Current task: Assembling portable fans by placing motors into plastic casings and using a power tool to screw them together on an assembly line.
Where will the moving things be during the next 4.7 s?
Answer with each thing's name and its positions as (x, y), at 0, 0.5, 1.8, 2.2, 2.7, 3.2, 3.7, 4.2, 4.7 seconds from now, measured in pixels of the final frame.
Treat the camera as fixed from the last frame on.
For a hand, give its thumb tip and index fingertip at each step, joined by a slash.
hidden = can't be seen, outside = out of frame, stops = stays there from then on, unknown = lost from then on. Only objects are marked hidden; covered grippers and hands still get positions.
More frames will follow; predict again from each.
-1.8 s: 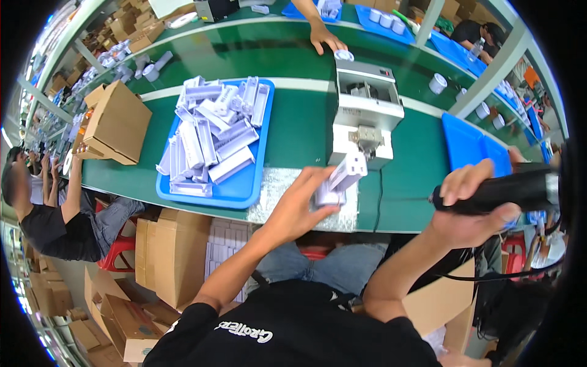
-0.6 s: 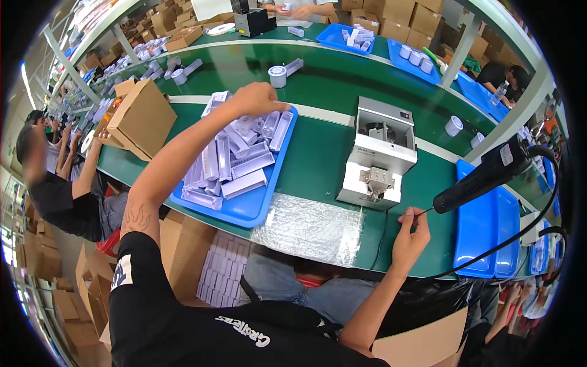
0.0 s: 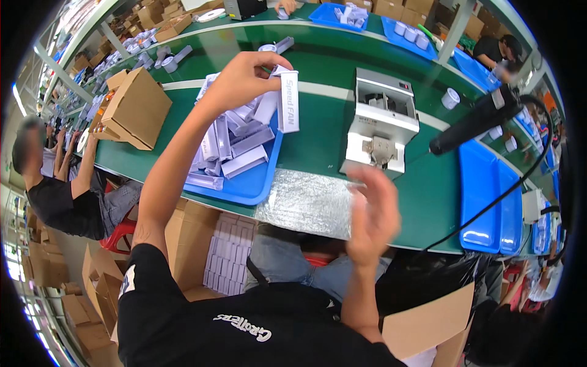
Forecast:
lilac fan handle casing: (267, 104) (277, 152) (265, 175) (234, 188) (243, 184) (257, 181) (323, 97) (319, 116) (284, 168)
lilac fan handle casing: (289, 101) (302, 149) (299, 131) (295, 138) (299, 157) (352, 192) (474, 199) (424, 182) (431, 191)
left hand: (283, 90)/(288, 77) (279, 159)/(281, 142) (269, 162)/(277, 155) (225, 171)/(249, 160) (227, 163)/(262, 159) (244, 163)/(276, 154) (328, 108)/(313, 96) (323, 117)/(310, 105) (282, 146)/(306, 152)
right hand: (353, 195)/(369, 166) (293, 158)/(295, 143) (292, 143)/(313, 112) (293, 141)/(303, 132) (311, 147)/(289, 145) (366, 200)/(351, 165) (481, 208)/(488, 178) (425, 189)/(434, 173) (429, 192)/(429, 189)

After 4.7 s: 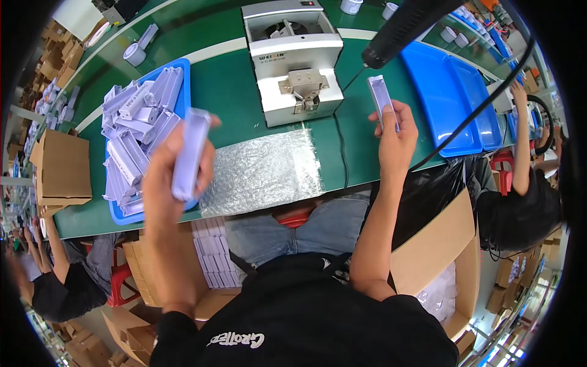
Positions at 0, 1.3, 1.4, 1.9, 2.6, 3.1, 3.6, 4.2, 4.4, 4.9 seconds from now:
lilac fan handle casing: (191, 154) (222, 187) (235, 174) (243, 168) (228, 156) (235, 160) (248, 165) (245, 170) (248, 158) (228, 163)
lilac fan handle casing: (382, 103) (365, 113) stops
left hand: (175, 131)/(211, 121) (212, 170)/(231, 154) (216, 152)/(247, 143) (222, 150)/(247, 133) (216, 144)/(219, 133) (231, 156)/(234, 145) (256, 160)/(255, 146) (255, 166)/(254, 148) (246, 157)/(250, 143) (232, 150)/(238, 137)
right hand: (382, 105)/(379, 101) (386, 111)/(385, 110) (390, 116)/(382, 125) (249, 174)/(247, 154) (243, 173)/(242, 148) (251, 177)/(243, 147) (259, 178)/(249, 146) (258, 183)/(247, 149) (262, 175)/(256, 138) (453, 270)/(444, 266)

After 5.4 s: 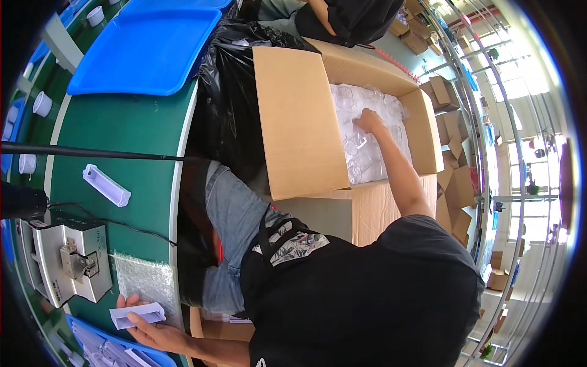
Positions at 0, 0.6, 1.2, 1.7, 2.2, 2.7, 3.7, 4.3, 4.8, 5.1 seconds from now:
lilac fan handle casing: (138, 315) (138, 315) (138, 314) (143, 316) (140, 312) (139, 306) (133, 303) (140, 305) (105, 264) (123, 262)
round lilac fan motor head: (28, 163) (28, 163) (28, 163) (28, 163) (28, 163) (28, 163) (19, 193) hidden (140, 314) (138, 310)
left hand: (127, 314)/(120, 296) (128, 312)/(121, 298) (128, 312)/(121, 296) (136, 312)/(127, 299) (134, 310)/(122, 304) (146, 328)/(118, 334) (30, 201)/(20, 184) unknown
right hand: (355, 122)/(364, 122) (357, 117)/(362, 114) (363, 116)/(368, 112) (337, 65)/(335, 71) (128, 232)/(125, 216) (152, 314)/(134, 307) (144, 315)/(134, 300) (155, 313)/(141, 299) (122, 285)/(97, 264) (131, 277)/(107, 256)

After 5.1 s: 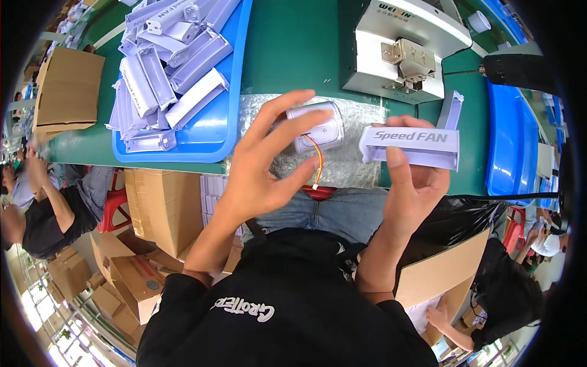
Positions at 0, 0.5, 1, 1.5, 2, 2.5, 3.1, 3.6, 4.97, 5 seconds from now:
black electric screwdriver: (527, 72) (527, 72) (527, 72) (527, 72) (527, 72) (527, 72) (527, 72) (533, 79) hidden (561, 187)
lilac fan handle casing: (411, 147) (394, 171) (370, 135) (369, 142) (365, 147) (361, 140) (367, 144) (360, 123) (362, 100) (361, 100)
round lilac fan motor head: (316, 127) (314, 124) (318, 134) (318, 137) (317, 138) (314, 145) (315, 148) (317, 144) (332, 129) (331, 129)
left hand: (312, 158)/(322, 111) (325, 154)/(335, 138) (317, 165)/(327, 99) (326, 169)/(330, 103) (324, 169)/(331, 105) (337, 162)/(341, 114) (339, 166)/(343, 120) (333, 161)/(343, 114) (344, 151)/(342, 96) (344, 151)/(341, 96)
right hand: (386, 146)/(412, 119) (354, 170)/(406, 123) (345, 145)/(371, 111) (349, 149)/(370, 113) (342, 158)/(365, 115) (359, 153)/(370, 120) (357, 185)/(361, 181) unknown

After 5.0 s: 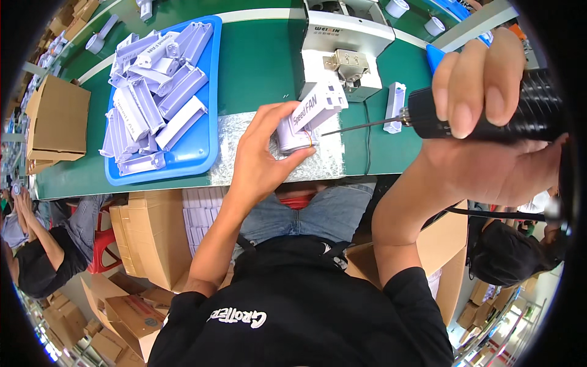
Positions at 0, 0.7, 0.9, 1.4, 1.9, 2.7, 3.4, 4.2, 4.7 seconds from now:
black electric screwdriver: (489, 107) (449, 78) (448, 76) (489, 60) (453, 34) (418, 39) (413, 37) (451, 27) (457, 68)
lilac fan handle casing: (316, 106) (317, 109) (319, 108) (316, 109) (315, 109) (311, 88) (312, 97) (294, 95) (304, 103)

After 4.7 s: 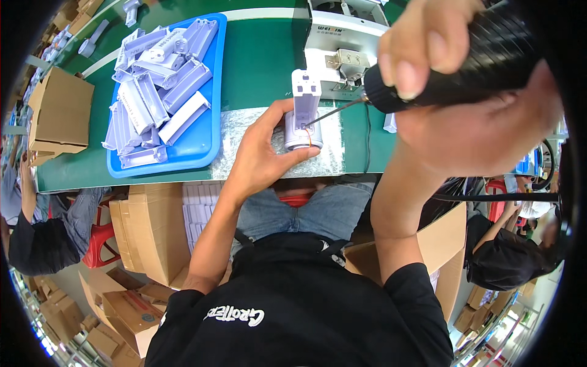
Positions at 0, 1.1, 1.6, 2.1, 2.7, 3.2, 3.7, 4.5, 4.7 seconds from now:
black electric screwdriver: (454, 66) (416, 36) (520, 105) (504, 93) (502, 82) (495, 84) (500, 64) stops
lilac fan handle casing: (305, 99) (318, 108) (310, 100) outside outside outside stops
lilac fan handle casing: (391, 122) (391, 122) (391, 122) (391, 122) (391, 122) (391, 122) (391, 122) (488, 115) (461, 95)
round lilac fan motor head: (304, 133) (300, 136) (301, 132) (218, 40) (180, 2) outside stops
lilac fan handle casing: (145, 42) (145, 42) (145, 42) (145, 42) (145, 42) (143, 43) (126, 7) (289, 133) (283, 136)
left hand: (317, 152)/(302, 108) (318, 158)/(310, 118) (317, 148)/(305, 104) (239, 68)/(224, 17) outside/(177, 2) (153, 36)/(145, 37) (127, 26)/(126, 14) (287, 149)/(278, 124) (283, 153)/(275, 128)

